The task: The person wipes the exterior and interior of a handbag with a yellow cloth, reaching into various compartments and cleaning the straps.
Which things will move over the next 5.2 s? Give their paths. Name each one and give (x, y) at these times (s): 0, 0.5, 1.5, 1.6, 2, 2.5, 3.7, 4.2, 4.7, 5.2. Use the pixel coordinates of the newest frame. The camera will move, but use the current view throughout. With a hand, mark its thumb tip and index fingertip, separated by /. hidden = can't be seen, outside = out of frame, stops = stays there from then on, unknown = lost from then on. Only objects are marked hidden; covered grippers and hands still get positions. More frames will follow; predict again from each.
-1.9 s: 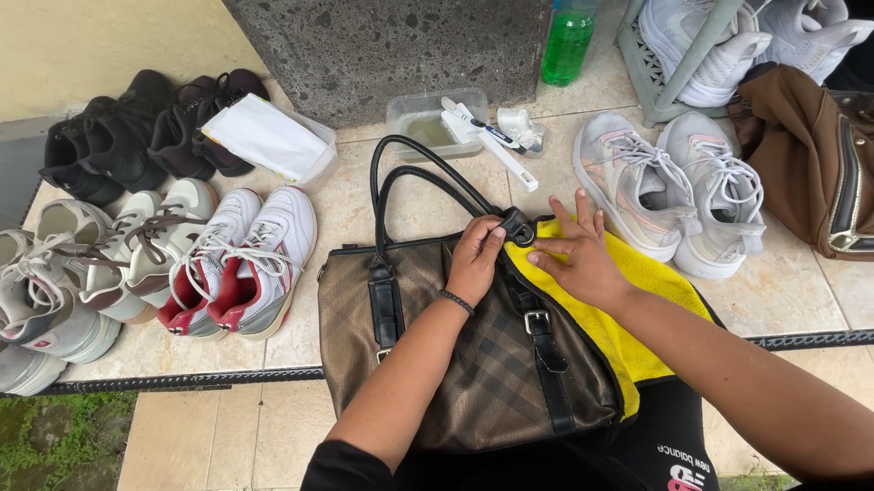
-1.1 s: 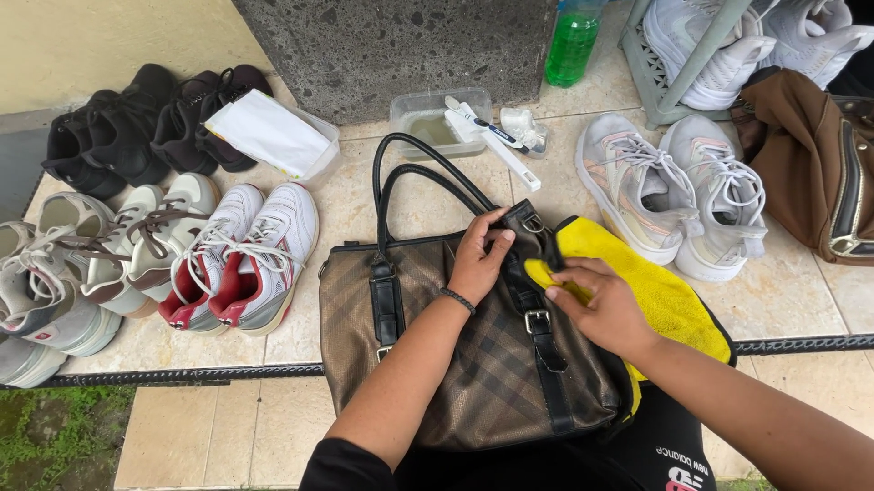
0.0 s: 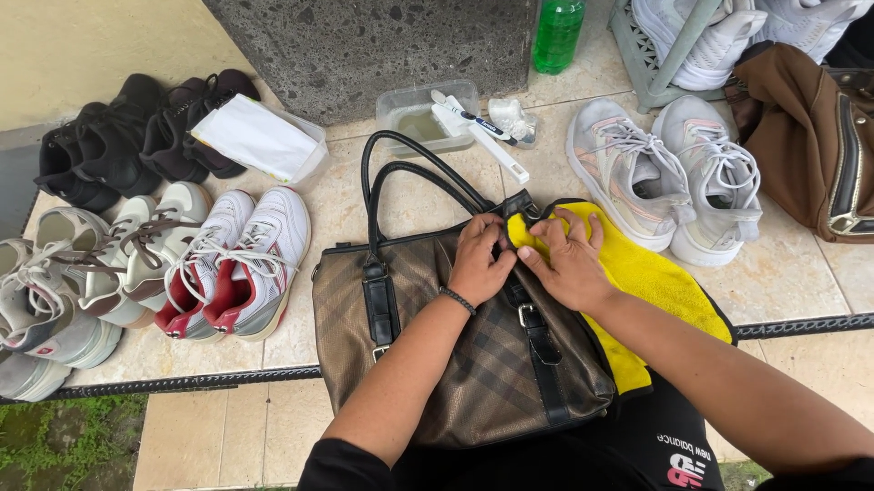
yellow and grey cloth: (639, 289) (640, 288) (631, 288) (631, 292) (650, 314) (617, 277) (618, 299) (631, 315) (592, 282) (618, 304)
left hand: (509, 252)/(504, 249) (506, 250)/(497, 251) (503, 245)/(494, 251) (506, 248)/(494, 251) (505, 246)/(496, 250) (501, 242)/(495, 248) (499, 241)/(492, 245) (505, 239)/(496, 243) (486, 222)/(497, 222) (481, 216)/(501, 218)
right hand: (520, 247)/(536, 236) (523, 257)/(531, 228) (515, 272)/(521, 230) (526, 273)/(529, 240) (583, 353)/(579, 352) (544, 254)/(527, 233) (562, 312)/(547, 283) (654, 302)/(625, 301) (521, 296)/(497, 273) (521, 284)/(538, 246)

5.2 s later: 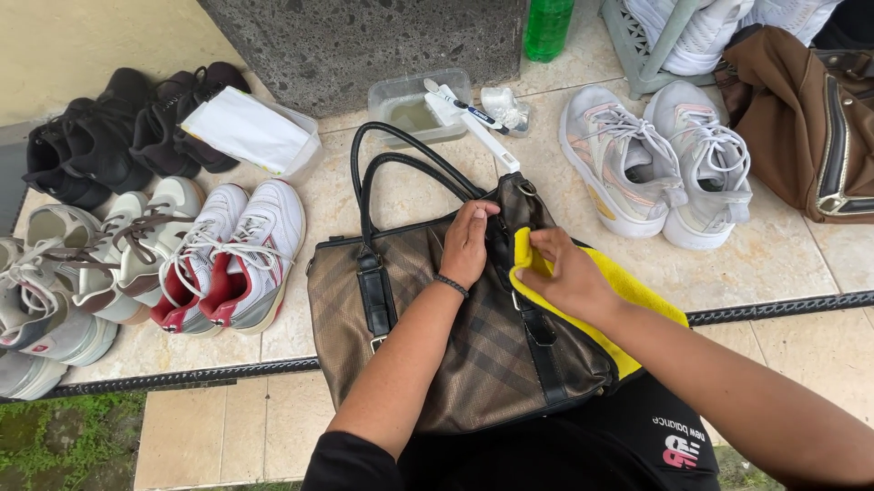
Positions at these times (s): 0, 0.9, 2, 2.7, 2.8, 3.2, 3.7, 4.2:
yellow and grey cloth: (615, 293) (599, 315) (626, 317) (584, 338) (591, 349) (637, 321) (598, 369) (607, 355)
left hand: (477, 208)/(496, 209) (488, 214)/(497, 219) (524, 207)/(516, 228) (530, 204)/(517, 229) stops
right hand: (518, 275)/(534, 237) (541, 266)/(551, 253) (564, 307)/(567, 298) (557, 311)/(549, 266) (571, 327)/(568, 296) (665, 308)/(632, 302) (593, 398)/(577, 388) (562, 292)/(557, 273)

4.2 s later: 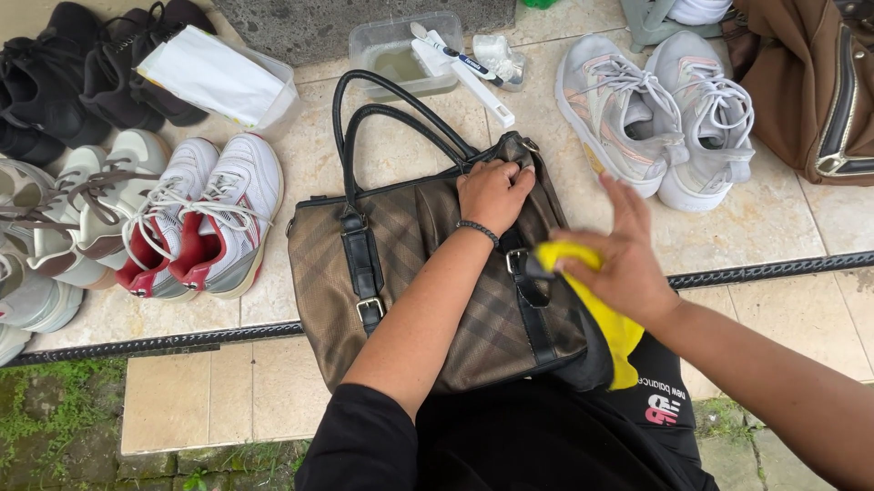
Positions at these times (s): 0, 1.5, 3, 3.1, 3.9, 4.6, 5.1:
brown plaid handbag: (438, 277) (447, 287) stops
yellow and grey cloth: (604, 321) (601, 247) (626, 249) (612, 252) (632, 248) (622, 258) (628, 325)
left hand: (533, 168)/(513, 196) (516, 175)/(499, 148) (506, 167)/(505, 157) (503, 167)/(503, 160) (476, 160)/(475, 170) (496, 158)/(489, 164) (495, 155)/(490, 164)
right hand: (559, 257)/(554, 238) (555, 123)/(563, 124) (524, 159)/(526, 151) (556, 151)/(552, 152) (504, 171)/(493, 145) (566, 172)/(563, 150) (618, 297)/(608, 287)

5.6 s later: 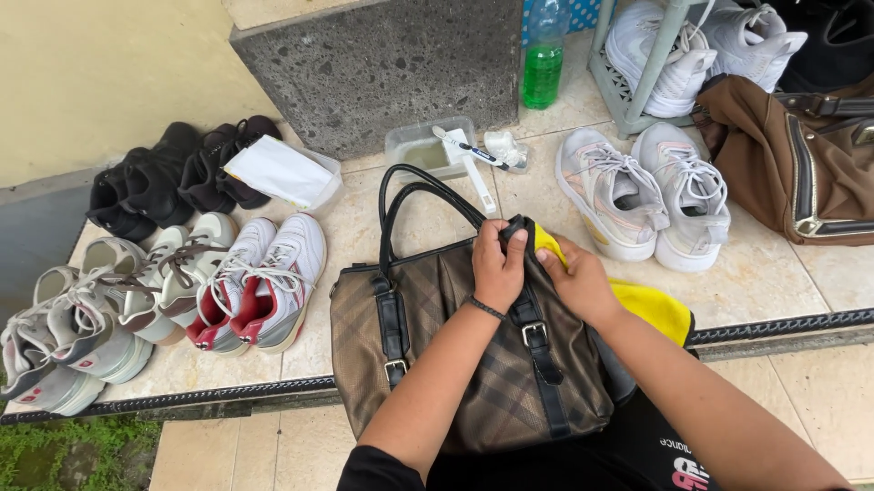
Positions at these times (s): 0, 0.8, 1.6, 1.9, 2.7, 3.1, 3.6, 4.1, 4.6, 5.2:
brown plaid handbag: (468, 348) (488, 340) (474, 327) (475, 330) (466, 316) (471, 324) (461, 325) (454, 302) (448, 262) (460, 246)
yellow and grey cloth: (631, 303) (606, 315) (646, 311) (590, 306) (626, 330) (594, 318) (590, 334) (627, 402) (589, 327) (595, 316)
left hand: (521, 229)/(510, 231) (524, 239)/(505, 246) (377, 207)/(376, 221) (362, 208)/(367, 221) (409, 179)/(397, 202) (488, 181)/(460, 190) (318, 279)/(290, 287) (268, 281)/(248, 267) (280, 271)/(250, 249) (457, 230)/(392, 159)
right hand: (537, 247)/(534, 235) (567, 274)/(560, 251) (640, 291)/(655, 264) (517, 242)/(520, 226) (593, 330)/(609, 327) (528, 309)/(546, 253) (537, 282)/(543, 273) (603, 252)/(627, 247) (595, 243)/(653, 252) (589, 226)/(624, 236)

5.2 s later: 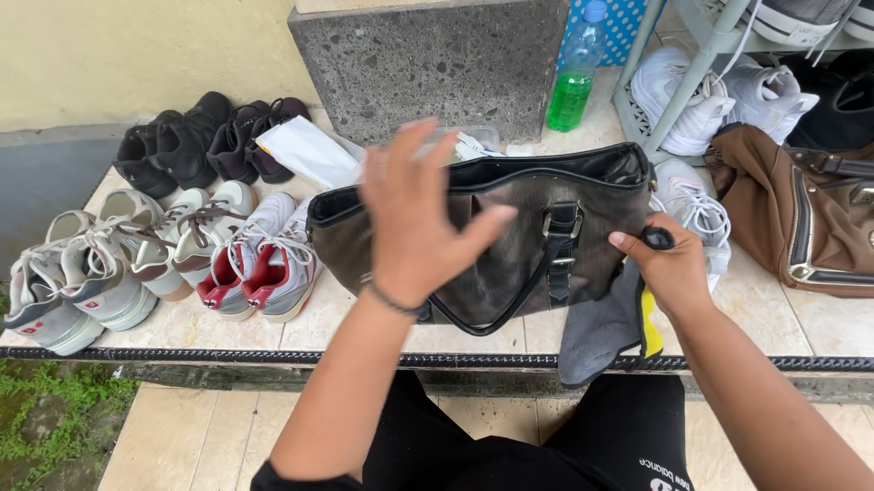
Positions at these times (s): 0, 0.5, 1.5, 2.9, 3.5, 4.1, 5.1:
brown plaid handbag: (489, 239) (479, 235) (476, 236) (485, 275) (492, 268) (486, 272) (457, 293)
yellow and grey cloth: (610, 321) (598, 342) (589, 341) (662, 321) (632, 318) (642, 309) (534, 308)
left hand: (510, 209)/(459, 136) (572, 208)/(519, 162) (569, 199)/(509, 161) (532, 237)/(510, 190) (500, 377)/(517, 351) (512, 354)/(534, 341) (385, 273)/(330, 244)
right hand: (615, 236)/(649, 248) (568, 279)/(574, 279) (555, 303)/(557, 308) (785, 254)/(739, 263) (744, 227)/(715, 260) (750, 211)/(718, 239) (510, 243)/(511, 233)

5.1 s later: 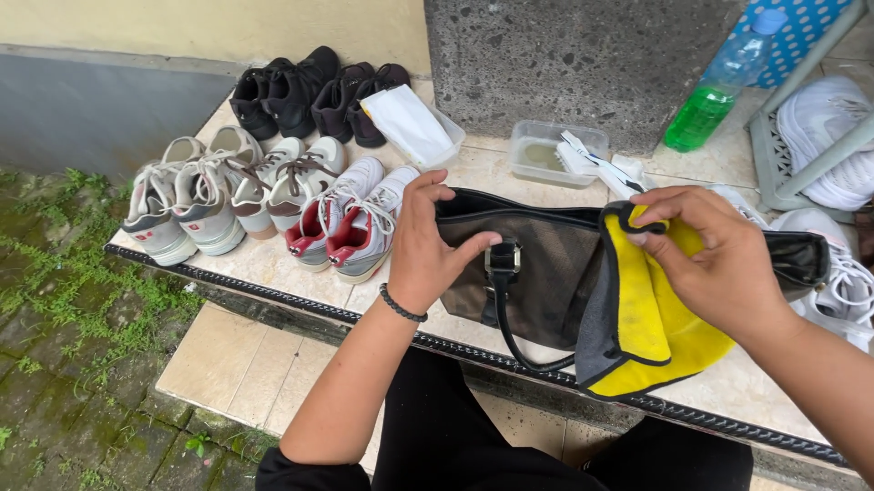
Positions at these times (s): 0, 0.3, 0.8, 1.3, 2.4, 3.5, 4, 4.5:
brown plaid handbag: (567, 273) (547, 265) (620, 284) (624, 272) (552, 265) (589, 290) (610, 300) (616, 300)
yellow and grey cloth: (649, 307) (597, 256) (543, 292) (545, 297) (564, 333) (565, 366) (631, 366) (624, 370)
left hand: (495, 237)/(450, 196) (462, 239)/(456, 233) (465, 217)/(449, 196) (453, 219)/(461, 185) (436, 226)/(455, 215) (441, 226)/(431, 224) (597, 299)/(569, 296) (589, 279)/(569, 276)
right hand: (638, 234)/(643, 224) (628, 134)/(656, 123) (578, 236)/(573, 223) (518, 232)/(505, 201) (591, 293)/(587, 311) (624, 373)/(615, 338) (658, 330)/(622, 298) (696, 346)/(684, 322)

